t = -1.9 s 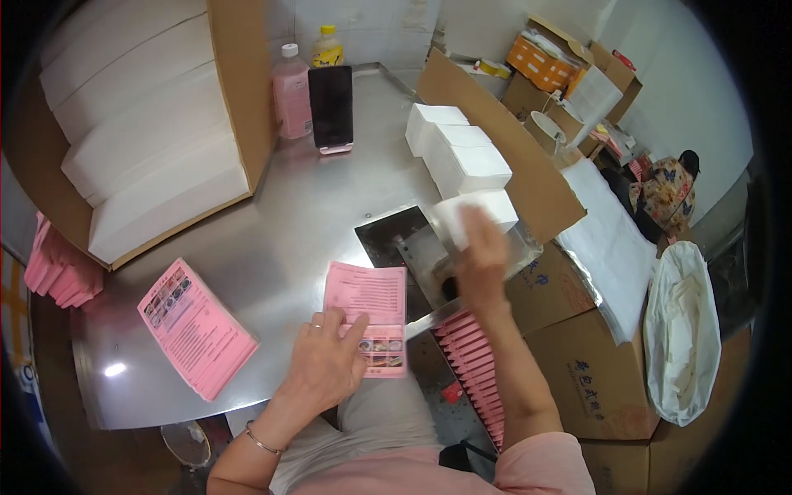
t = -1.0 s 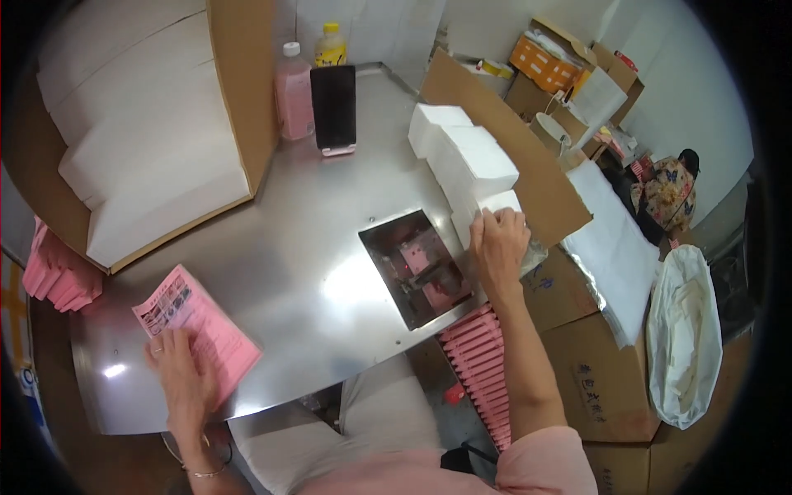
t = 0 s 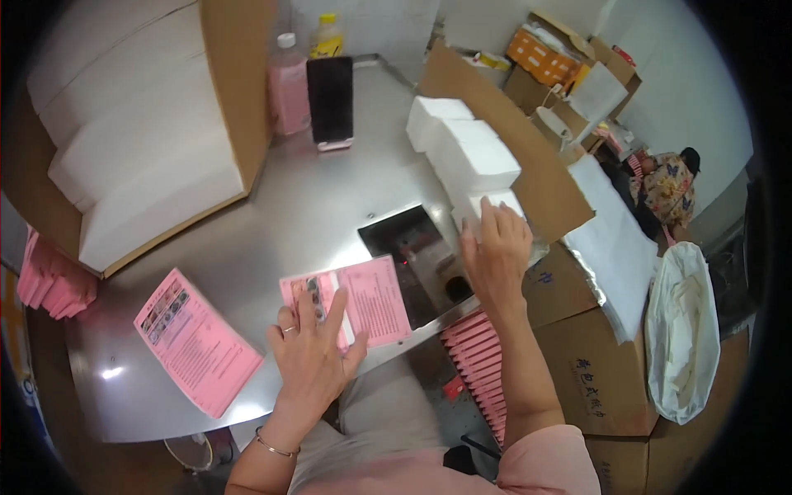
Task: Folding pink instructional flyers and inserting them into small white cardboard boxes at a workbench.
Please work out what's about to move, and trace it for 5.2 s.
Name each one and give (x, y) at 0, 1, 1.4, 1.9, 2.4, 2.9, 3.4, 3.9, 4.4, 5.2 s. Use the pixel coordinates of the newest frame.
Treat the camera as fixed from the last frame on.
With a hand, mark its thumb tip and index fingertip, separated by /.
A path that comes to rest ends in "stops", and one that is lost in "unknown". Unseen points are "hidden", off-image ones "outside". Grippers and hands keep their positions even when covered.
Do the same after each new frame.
pink printed sleeve: (349, 304) (389, 270) (439, 270) hidden hidden hidden hidden hidden hidden hidden
pink printed sleeve: (196, 342) (196, 342) (198, 334) (361, 298) (344, 299) (359, 304) (365, 298) (409, 279) (441, 275) hidden
pink printed sleeve: hidden hidden hidden (205, 337) (205, 337) (205, 337) (205, 337) (205, 337) (341, 315) (360, 283)
folded white tissues: hidden hidden (498, 213) (355, 346) (338, 305) hidden hidden hidden hidden hidden
folded white tissues: hidden hidden hidden hidden hidden (495, 212) (363, 344) hidden hidden hidden
left hand: (357, 336)/(340, 298) (350, 362)/(347, 310) (194, 349)/(189, 341) (356, 364)/(352, 314) (360, 332)/(337, 297) (371, 337)/(346, 306) (352, 346)/(343, 296) (277, 368)/(277, 350) (337, 349)/(335, 341) (377, 340)/(358, 296)
right hand: (474, 223)/(483, 206) (388, 277)/(391, 265) (478, 229)/(485, 223) (363, 359)/(346, 331) (475, 232)/(482, 220) (485, 226)/(487, 230) (372, 369)/(354, 352) (424, 279)/(424, 274) (480, 229)/(483, 231) (357, 314)/(343, 290)

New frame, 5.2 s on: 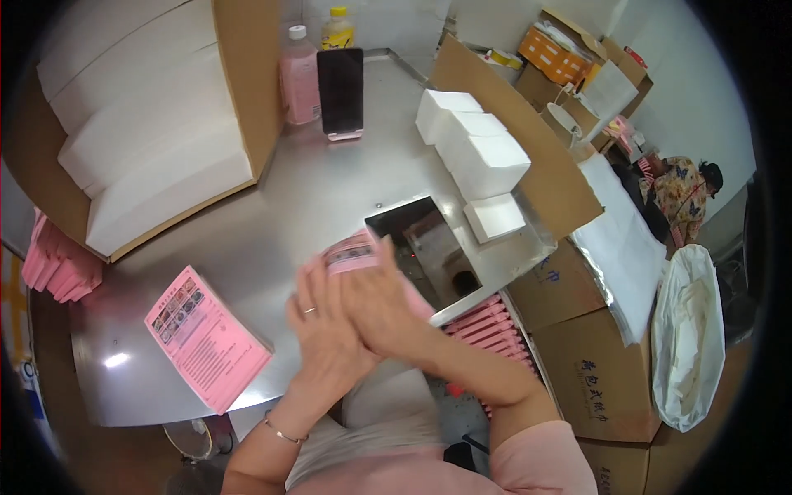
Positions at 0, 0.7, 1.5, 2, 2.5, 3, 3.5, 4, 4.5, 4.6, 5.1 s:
pink printed sleeve: (365, 272) (377, 317) (414, 271) (414, 271) hidden hidden hidden hidden hidden hidden hidden
pink printed sleeve: (207, 338) (207, 338) (350, 289) (360, 294) (355, 271) (352, 292) (362, 297) (362, 296) (369, 254) (398, 258) (446, 266)
folded white tissues: hidden hidden hidden hidden (499, 225) (481, 235) (496, 150) (505, 155) hidden hidden hidden
left hand: (381, 331)/(363, 285) (365, 353)/(357, 316) (347, 334)/(337, 287) (357, 322)/(359, 314) (371, 326)/(346, 275) (359, 327)/(333, 295) (365, 325)/(341, 298) (365, 324)/(355, 298) (366, 338)/(364, 280) (351, 358)/(352, 308) (219, 344)/(201, 312)
right hand: (362, 304)/(348, 279) (463, 261)/(458, 239) (442, 257)/(447, 253) (498, 230)/(499, 216) (351, 315)/(342, 295) (478, 253)/(487, 249) (492, 165)/(494, 156) (498, 178)/(499, 157) (372, 274)/(371, 259) (400, 258)/(399, 248) (465, 195)/(485, 168)

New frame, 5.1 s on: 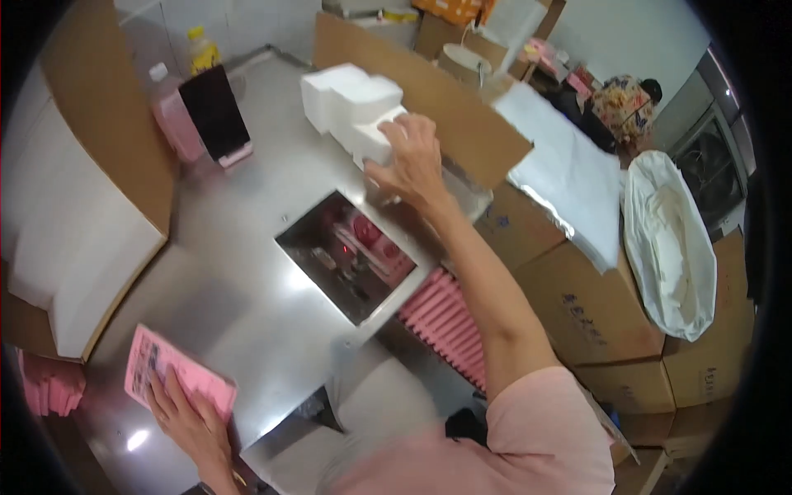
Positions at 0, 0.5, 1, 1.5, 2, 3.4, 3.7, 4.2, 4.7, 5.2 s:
pink printed sleeve: (177, 380) (166, 366) (288, 326) (302, 303) (289, 303) (373, 250) (373, 250) hidden hidden hidden
pink printed sleeve: hidden hidden (171, 368) (171, 368) (171, 368) (170, 362) (174, 358) (305, 303) (288, 294) (318, 316)
stack of white tissues: (380, 142) (405, 186) (420, 173) stops
folded white tissues: hidden hidden (428, 149) (320, 354) (290, 310) hidden hidden hidden hidden hidden
folded white tissues: hidden hidden hidden hidden hidden hidden (432, 152) (316, 355) (280, 302) hidden
left hand: (189, 396)/(163, 372) (155, 382)/(151, 376) (294, 342)/(284, 339) (319, 357)/(287, 309) (320, 336)/(283, 303) (170, 385)/(150, 362) (171, 375)/(165, 362) (317, 357)/(289, 312) (318, 333)/(278, 300) (322, 344)/(300, 309)
right hand: (371, 164)/(384, 129) (406, 166)/(418, 159) (427, 166)/(431, 169) (334, 346)/(307, 331) (410, 188)/(412, 166) (397, 183)/(410, 175) (420, 174)/(422, 174) (330, 347)/(304, 329) (412, 188)/(419, 163) (374, 264)/(357, 249)

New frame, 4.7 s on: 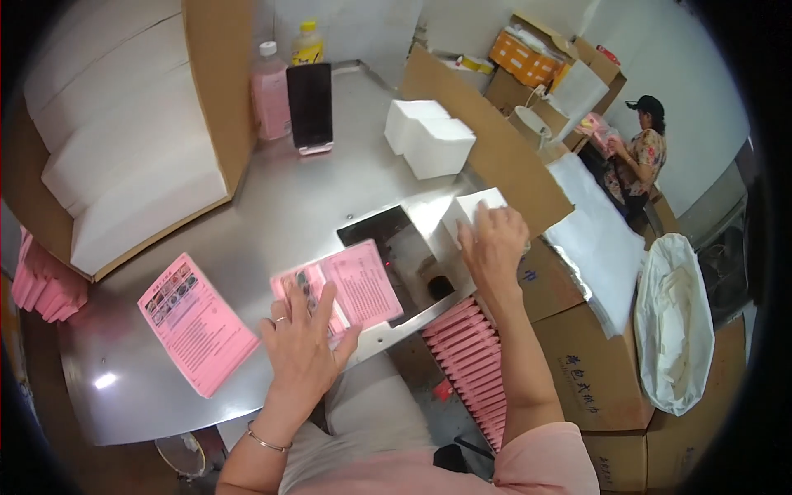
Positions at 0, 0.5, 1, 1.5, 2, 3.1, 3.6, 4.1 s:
pink printed sleeve: (338, 292) (359, 319) (398, 263) (422, 268) hidden hidden hidden hidden
pink printed sleeve: (197, 324) (197, 324) (197, 324) (196, 313) (320, 286) (360, 317) (383, 265) (418, 266)
folded white tissues: hidden hidden hidden (482, 208) (327, 334) hidden hidden hidden
left hand: (352, 335)/(326, 295) (353, 346)/(344, 308) (317, 364)/(319, 330) (185, 332)/(183, 322) (326, 347)/(310, 295) (353, 352)/(343, 314) (321, 360)/(327, 323) (205, 339)/(204, 325)
right hand: (465, 230)/(476, 210) (420, 286)/(411, 268) (401, 275)/(401, 275) (458, 227)/(464, 219) (341, 349)/(327, 323) (432, 273)/(426, 248) (384, 274)/(384, 268) (467, 228)/(469, 222)

